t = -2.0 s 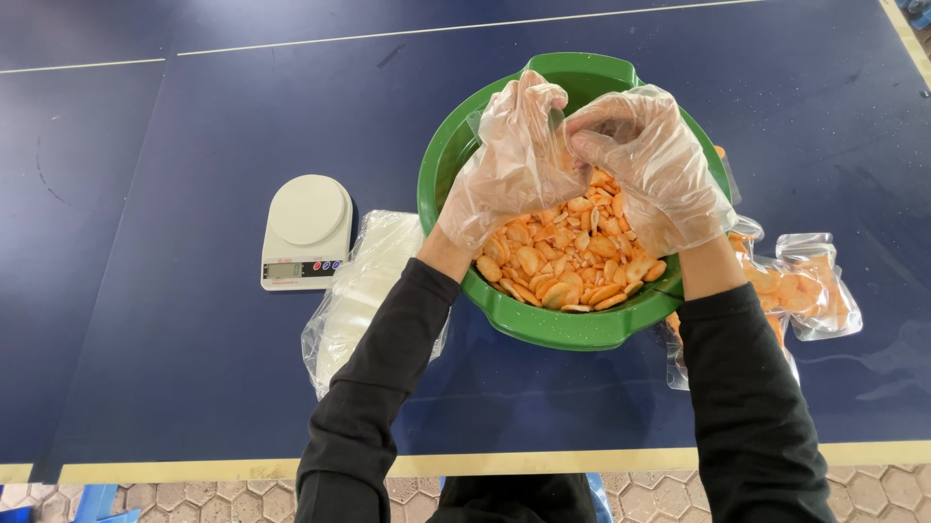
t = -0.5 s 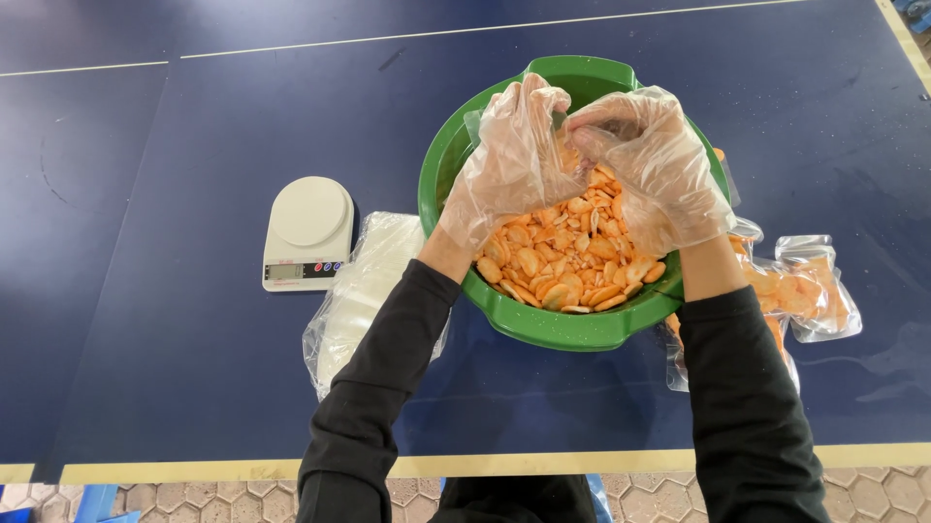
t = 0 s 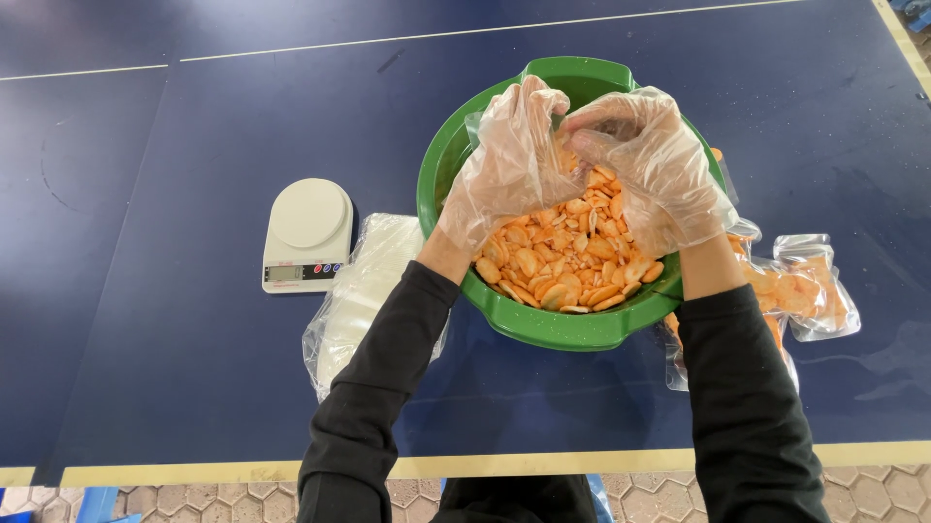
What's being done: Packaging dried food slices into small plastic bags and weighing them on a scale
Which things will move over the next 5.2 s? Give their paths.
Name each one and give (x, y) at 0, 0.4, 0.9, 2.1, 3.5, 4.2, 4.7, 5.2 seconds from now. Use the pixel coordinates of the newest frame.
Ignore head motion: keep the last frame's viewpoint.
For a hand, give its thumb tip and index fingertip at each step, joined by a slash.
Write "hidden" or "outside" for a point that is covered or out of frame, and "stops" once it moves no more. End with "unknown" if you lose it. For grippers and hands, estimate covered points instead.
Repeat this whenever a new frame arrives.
small clear plastic bag: (550, 145) (550, 146) (550, 147) (529, 140) (591, 103) (592, 119) (585, 113) (573, 114)
left hand: (584, 154)/(563, 111) (585, 159)/(564, 110) (588, 162)/(563, 113) (592, 167)/(564, 99) (549, 143)/(545, 131) (559, 150)/(542, 157) (557, 160)/(546, 156) (539, 155)/(533, 140)

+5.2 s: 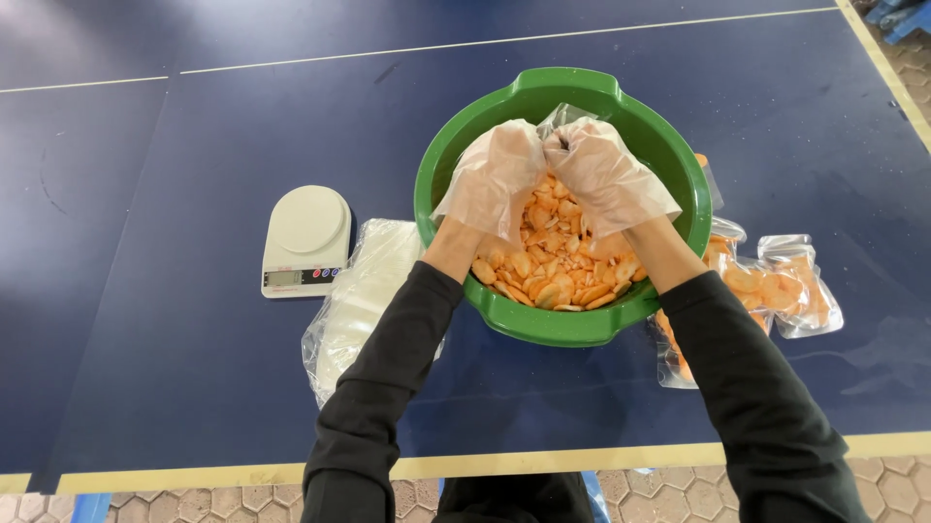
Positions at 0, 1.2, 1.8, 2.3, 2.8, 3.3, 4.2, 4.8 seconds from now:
small clear plastic bag: (564, 122) (559, 123) (560, 146) (563, 148) (559, 145) (540, 130) (557, 138) (539, 127)
left hand: (533, 162)/(526, 147) (538, 146)/(540, 149) (581, 164)/(565, 119) (570, 167)/(561, 129) (573, 157)/(562, 122) (571, 143)/(545, 90) (557, 137)/(549, 99) (551, 136)/(535, 93)
right hand: (550, 150)/(557, 157) (552, 134)/(559, 149) (562, 133)/(563, 153) (564, 143)/(565, 160) (558, 130)/(556, 143) (559, 138)/(543, 159) (593, 115)/(575, 118) (611, 110)/(599, 104)

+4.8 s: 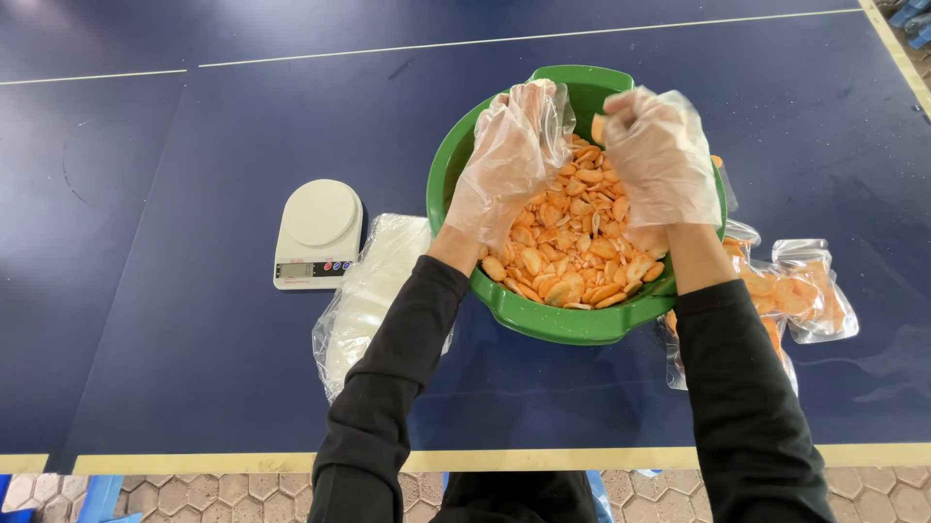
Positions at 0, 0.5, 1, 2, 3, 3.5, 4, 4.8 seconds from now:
orange dried food slice: (599, 129) (582, 111) (592, 121) (555, 123) hidden hidden hidden hidden
left hand: (565, 133)/(550, 89) (574, 138)/(550, 89) (569, 131)/(553, 87) (573, 124)/(546, 98) (585, 133)/(554, 127) (576, 127)/(544, 109) (574, 135)/(536, 84) (573, 132)/(548, 106)
right hand: (626, 107)/(614, 101) (596, 98)/(592, 103) (601, 105)/(594, 111) (581, 107)/(573, 124) (557, 127)/(563, 160) (631, 83)/(617, 112) (594, 175)/(590, 160) (576, 102)/(602, 103)

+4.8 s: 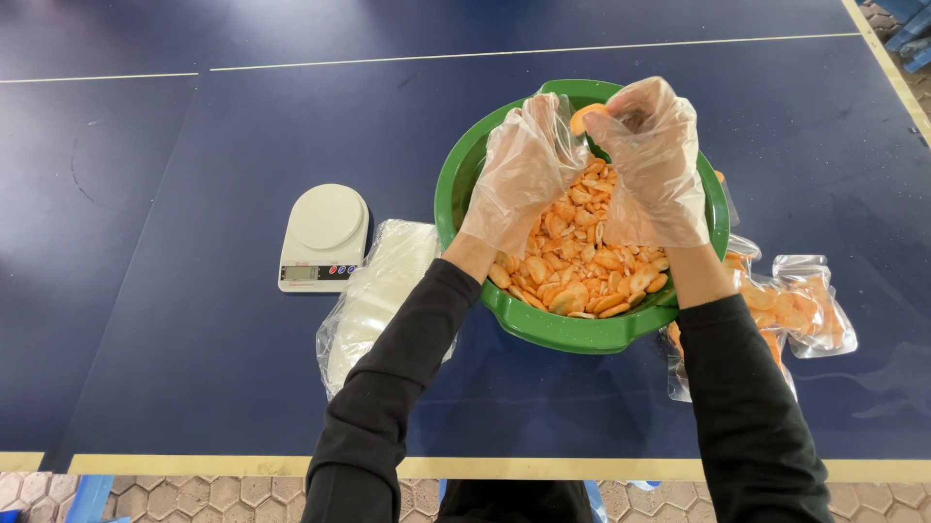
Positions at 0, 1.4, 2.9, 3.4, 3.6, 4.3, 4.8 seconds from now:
small clear plastic bag: (559, 131) (559, 123) (575, 135) (575, 134) (575, 137) (576, 142) (575, 146)
orange dried food slice: (586, 118) (551, 139) (564, 148) (565, 150) (567, 153) hidden hidden
orange dried food slice: hidden hidden hidden (635, 101) (614, 111) (578, 142) hidden
left hand: (579, 142)/(556, 116) (603, 140)/(544, 89) (610, 168)/(565, 104) (612, 169)/(564, 105) (614, 171)/(567, 102) (617, 169)/(565, 123) (606, 160)/(575, 123)
right hand: (585, 113)/(610, 115) (596, 173)/(593, 169) (607, 170)/(605, 187) (654, 91)/(652, 81) (630, 95)/(637, 90) (594, 112)/(593, 127) (579, 126)/(579, 132)

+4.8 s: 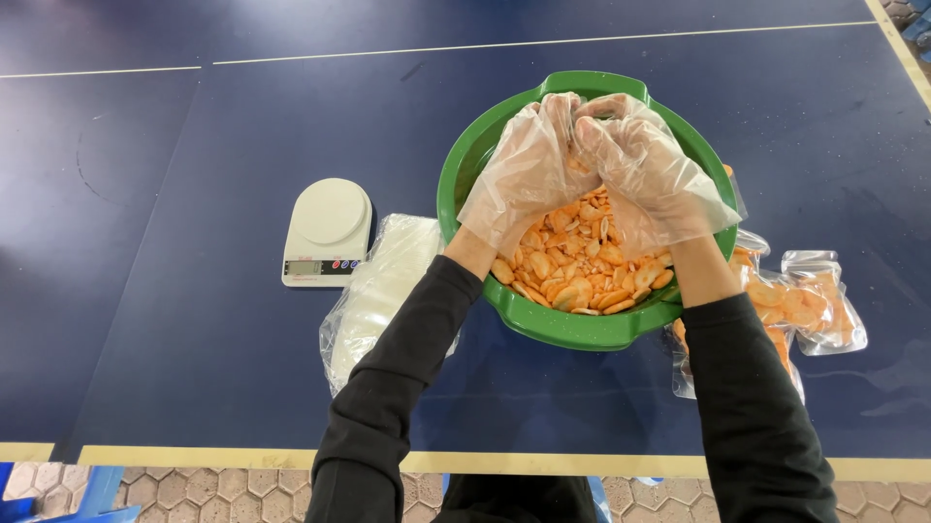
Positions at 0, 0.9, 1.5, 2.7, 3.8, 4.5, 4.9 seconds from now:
small clear plastic bag: (577, 142) (581, 147) (581, 137) (576, 129) (580, 140) (565, 116) (564, 114)
orange dried food slice: hidden hidden hidden (624, 94) (581, 156) hidden hidden
left hand: (609, 156)/(577, 119) (613, 162)/(595, 125) (603, 142)/(578, 119) (594, 154)/(552, 90) (606, 149)/(589, 133) (583, 137)/(537, 77) (582, 138)/(534, 77)
right hand: (581, 122)/(581, 128) (578, 139)/(572, 143) (598, 107)/(577, 141) (620, 91)/(639, 83) (579, 117)/(570, 132) (574, 195)/(590, 176) (549, 192)/(576, 184)

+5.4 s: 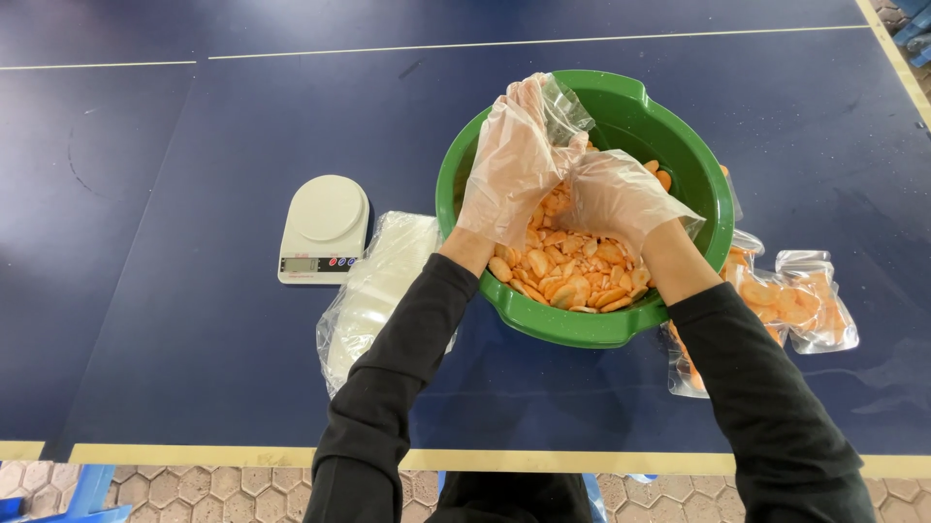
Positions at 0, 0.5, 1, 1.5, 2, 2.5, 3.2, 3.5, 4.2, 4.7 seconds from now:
small clear plastic bag: (563, 112) (563, 113) (564, 116) (563, 119) (572, 133) (575, 137) (577, 137) (578, 138) (583, 137) (564, 115)
orange dried food slice: hidden hidden hidden (598, 140) (595, 105) (570, 141) (572, 147) (577, 152) (576, 153) hidden
left hand: (581, 136)/(533, 75) (580, 137)/(532, 77) (572, 148)/(537, 87) (584, 145)/(536, 85) (592, 147)/(562, 101) (593, 149)/(566, 98) (605, 154)/(576, 107) (607, 151)/(581, 119) (610, 154)/(579, 112) (587, 134)/(539, 81)
right hand: (557, 213)/(569, 150) (556, 195)/(577, 179) (563, 207)/(570, 189) (596, 141)/(594, 140) (598, 100)/(613, 89) (596, 107)/(584, 122) (608, 94)/(584, 133) (598, 101)/(586, 102) (617, 96)/(596, 97) (599, 166)/(588, 181)

